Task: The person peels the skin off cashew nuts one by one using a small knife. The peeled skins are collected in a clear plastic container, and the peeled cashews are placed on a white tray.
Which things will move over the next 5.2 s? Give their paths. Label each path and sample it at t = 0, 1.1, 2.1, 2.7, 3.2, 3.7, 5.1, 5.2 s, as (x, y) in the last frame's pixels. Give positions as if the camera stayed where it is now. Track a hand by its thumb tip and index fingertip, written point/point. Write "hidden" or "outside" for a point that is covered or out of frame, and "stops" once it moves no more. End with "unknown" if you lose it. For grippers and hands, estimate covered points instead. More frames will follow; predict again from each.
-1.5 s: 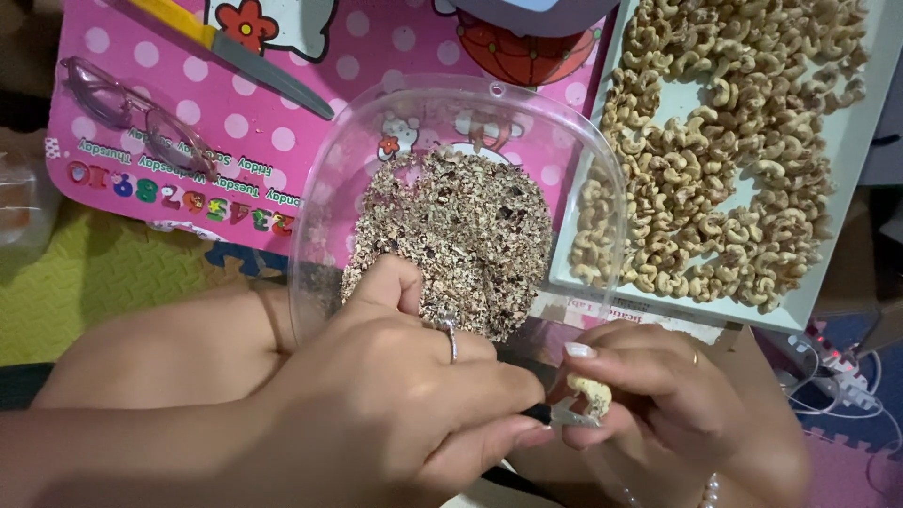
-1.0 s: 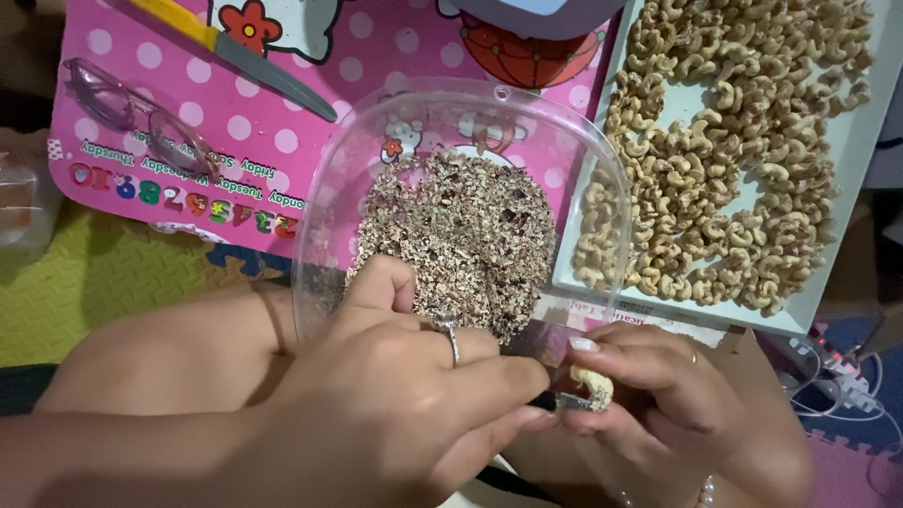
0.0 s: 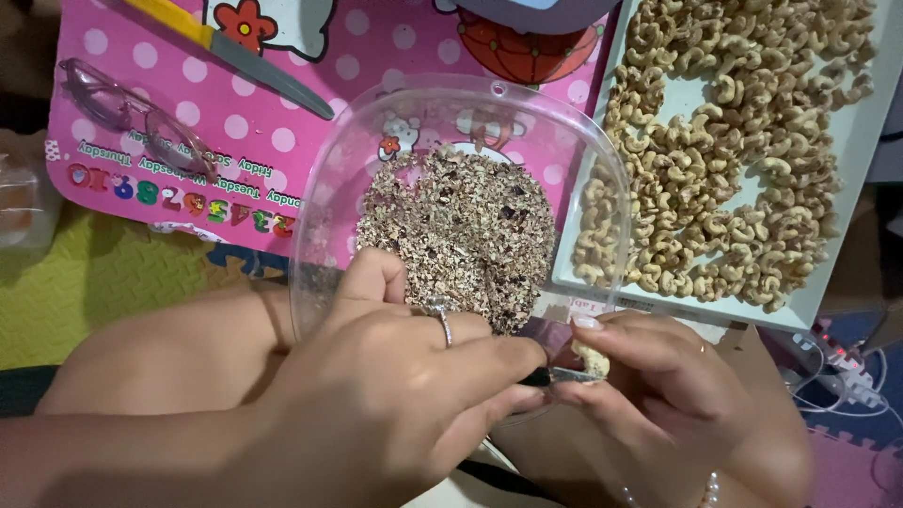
small black-handled knife: (546, 375) (540, 376) (536, 348) (485, 289) (478, 255) (466, 31) (542, 358) (544, 361)
cashew nut: (593, 360) (585, 355) (573, 340) hidden hidden hidden hidden hidden
left hand: (528, 390)/(514, 376) (522, 387)/(517, 359) (522, 362)/(515, 331) (551, 335)/(545, 313) (522, 279)/(479, 314) (515, 77)/(501, 53) (525, 372)/(502, 359) (526, 374)/(508, 358)
right hand: (562, 383)/(584, 326) (567, 378)/(580, 313) (553, 364)/(575, 312) (548, 328)/(540, 310) (828, 234)/(836, 220) (773, 216)/(769, 206) (577, 377)/(591, 331) (571, 378)/(591, 344)

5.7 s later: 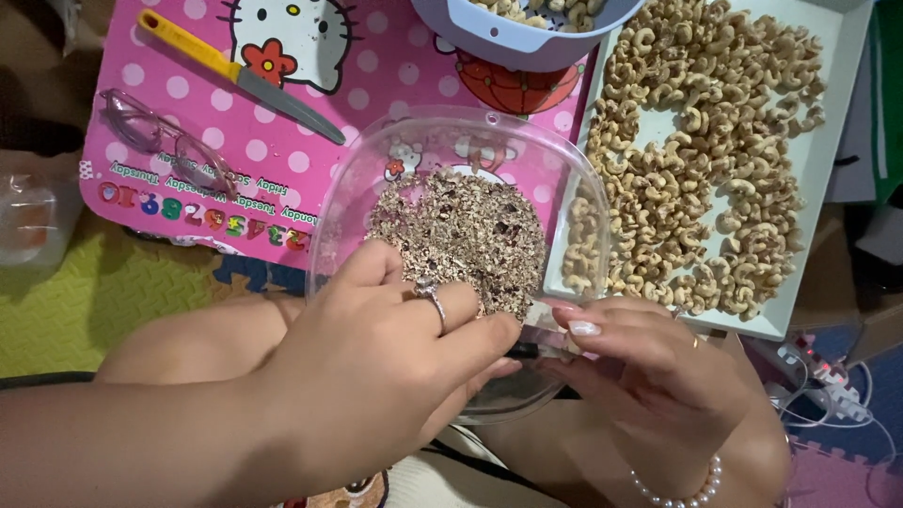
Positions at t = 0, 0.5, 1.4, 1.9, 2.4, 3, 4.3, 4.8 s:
left hand: (510, 351)/(493, 340) (474, 309)/(508, 299) (484, 324)/(500, 310) (514, 352)/(489, 338) (517, 335)/(489, 325) (514, 338)/(493, 323) (520, 345)/(495, 331) (525, 360)/(501, 351)
right hand: (562, 371)/(578, 335) (547, 364)/(577, 314) (557, 365)/(587, 327) (558, 373)/(589, 336) (556, 369)/(588, 336) (562, 369)/(578, 334) (574, 360)/(605, 329) (575, 367)/(607, 332)

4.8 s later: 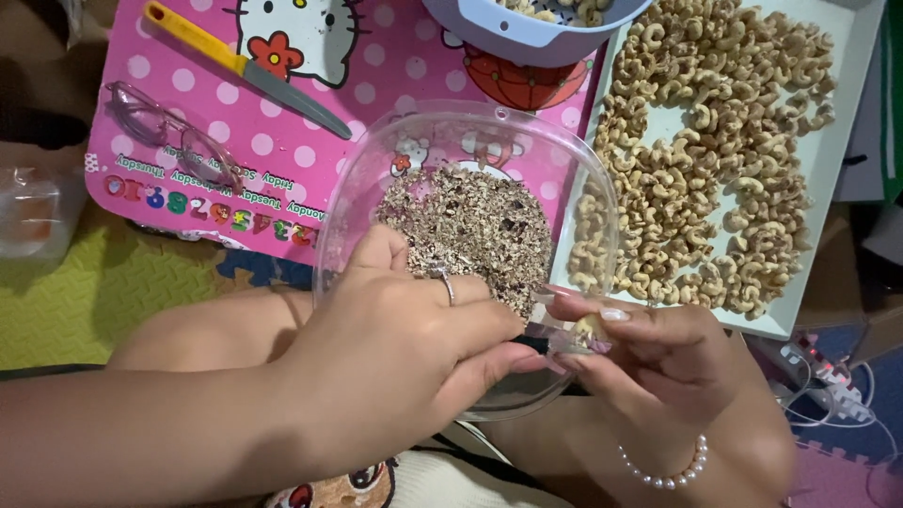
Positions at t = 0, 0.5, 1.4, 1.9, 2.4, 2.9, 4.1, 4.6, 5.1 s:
small black-handled knife: (539, 343) (539, 349) (536, 338) (536, 342) (531, 331) (487, 279) (368, 62) (398, 111) (514, 266)
cashew nut: (586, 330) (589, 334) (584, 337) (585, 339) (577, 342) (554, 317) (479, 47) hidden hidden
cashew nut: hidden hidden hidden hidden hidden hidden hidden (753, 187) (671, 328)
left hand: (527, 353)/(503, 344) (527, 358)/(511, 350) (528, 347)/(500, 334) (524, 353)/(501, 338) (519, 335)/(497, 321) (541, 311)/(495, 317) (460, 94)/(455, 68) (457, 146)/(476, 118) (542, 283)/(502, 301)
right hand: (577, 362)/(610, 326) (580, 370)/(614, 325) (561, 371)/(600, 328) (568, 384)/(592, 328) (557, 367)/(589, 332) (541, 325)/(557, 299) (733, 211)/(730, 202) (760, 199)/(749, 177) (627, 347)/(638, 300)

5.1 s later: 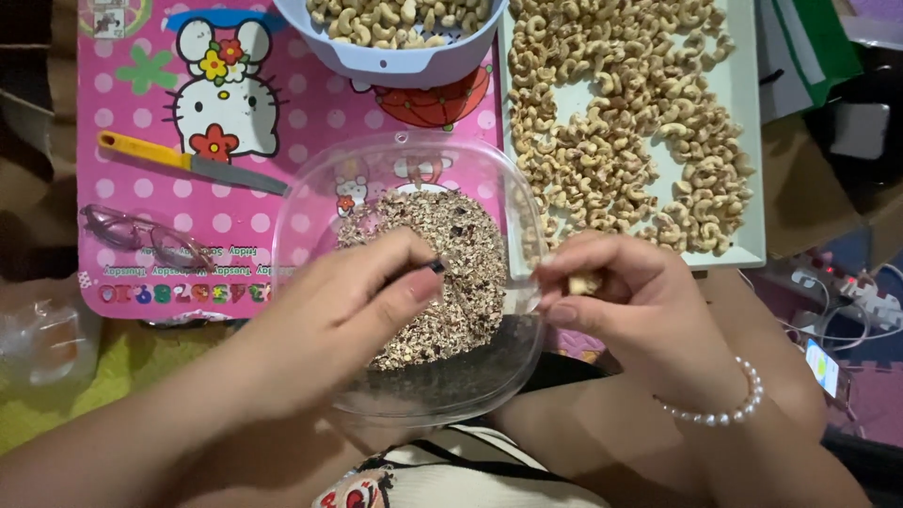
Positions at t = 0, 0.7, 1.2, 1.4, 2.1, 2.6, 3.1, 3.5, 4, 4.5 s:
small black-handled knife: (420, 270) (410, 268) (430, 280) (423, 280) (483, 327) (473, 327) (472, 315) (465, 307) (468, 311) (463, 296)
cashew nut: (581, 285) (542, 264) (503, 297) (493, 302) (520, 312) (514, 323) (517, 317) (517, 308) stops
left hand: (438, 277)/(426, 302) (435, 273)/(418, 301) (488, 308)/(478, 300) (485, 305)/(451, 315) (468, 343)/(464, 323) (459, 341)/(452, 332) (457, 325)/(457, 299) (455, 322)/(445, 302) (455, 319)/(446, 301) (444, 301)/(441, 286)
right hand: (550, 312)/(547, 269) (528, 267)/(497, 232) (486, 310)/(475, 264) (486, 324)/(474, 268) (496, 343)/(515, 280) (485, 346)/(506, 288) (487, 350)/(508, 279) (497, 347)/(509, 282) (497, 354)/(506, 288) (508, 342)/(509, 280)

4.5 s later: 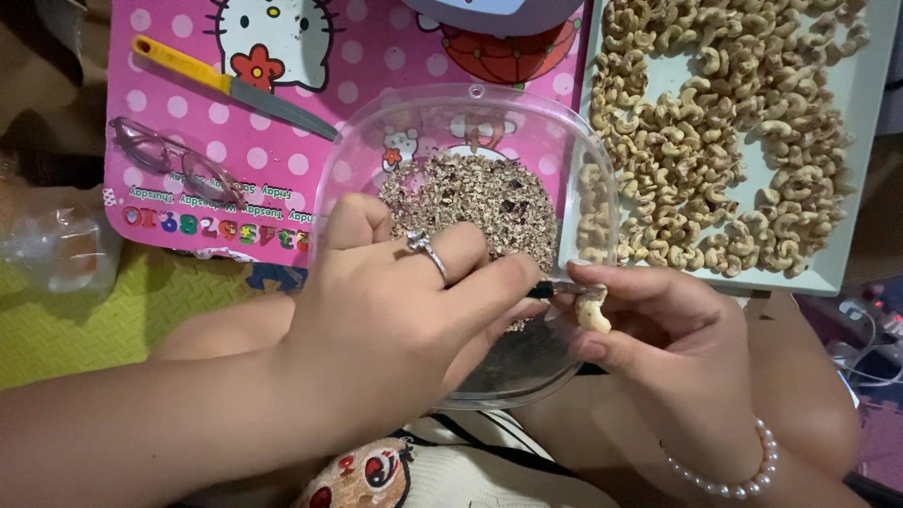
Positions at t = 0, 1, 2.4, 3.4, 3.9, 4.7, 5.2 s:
small black-handled knife: (546, 289) (542, 298) (547, 303) (544, 317) (543, 296) (544, 328) (543, 328)
cashew nut: (591, 309) (601, 296) (565, 328) (597, 311) (582, 332) (592, 317) (595, 329)
left hand: (522, 290)/(520, 273) (534, 310)/(510, 289) (519, 310)/(507, 298) (531, 329)/(507, 310) (520, 315)/(516, 291) (528, 339)/(510, 318) (529, 336)/(510, 314)
right hand: (573, 343)/(583, 274) (591, 323)/(632, 307) (565, 350)/(585, 329) (603, 331)/(603, 320) (587, 345)/(571, 306) (587, 334)/(575, 314) (584, 355)/(617, 329)

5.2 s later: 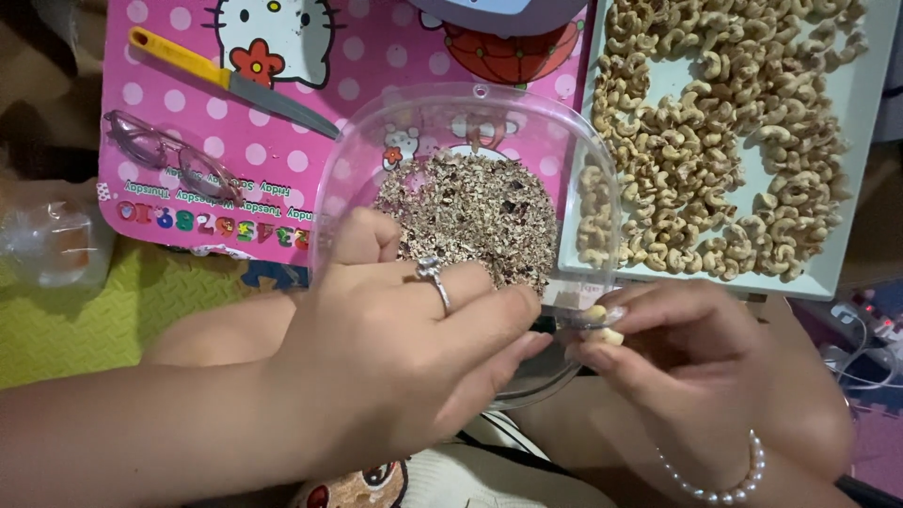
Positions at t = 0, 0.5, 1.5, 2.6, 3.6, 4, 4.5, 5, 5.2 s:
small black-handled knife: (552, 323) (539, 295) (541, 322) (539, 310) (542, 304) (532, 308) (474, 288) (474, 280) (411, 145)
cashew nut: (600, 326) (560, 340) (586, 320) (578, 315) (583, 306) (583, 303) (513, 298) (514, 163) (515, 106)
left hand: (537, 331)/(518, 309) (515, 296)/(499, 293) (527, 331)/(502, 315) (498, 288)/(499, 290) (525, 297)/(502, 289) (524, 317)/(476, 317) (525, 314)/(495, 302) (487, 307)/(473, 297) (489, 130)/(502, 129)
right hand: (588, 352)/(622, 326) (544, 355)/(572, 339) (561, 345)/(601, 329) (557, 343)/(591, 322) (566, 338)/(599, 324) (571, 329)/(604, 321) (534, 323)/(543, 299) (880, 167)/(898, 154) (821, 192)/(827, 187)

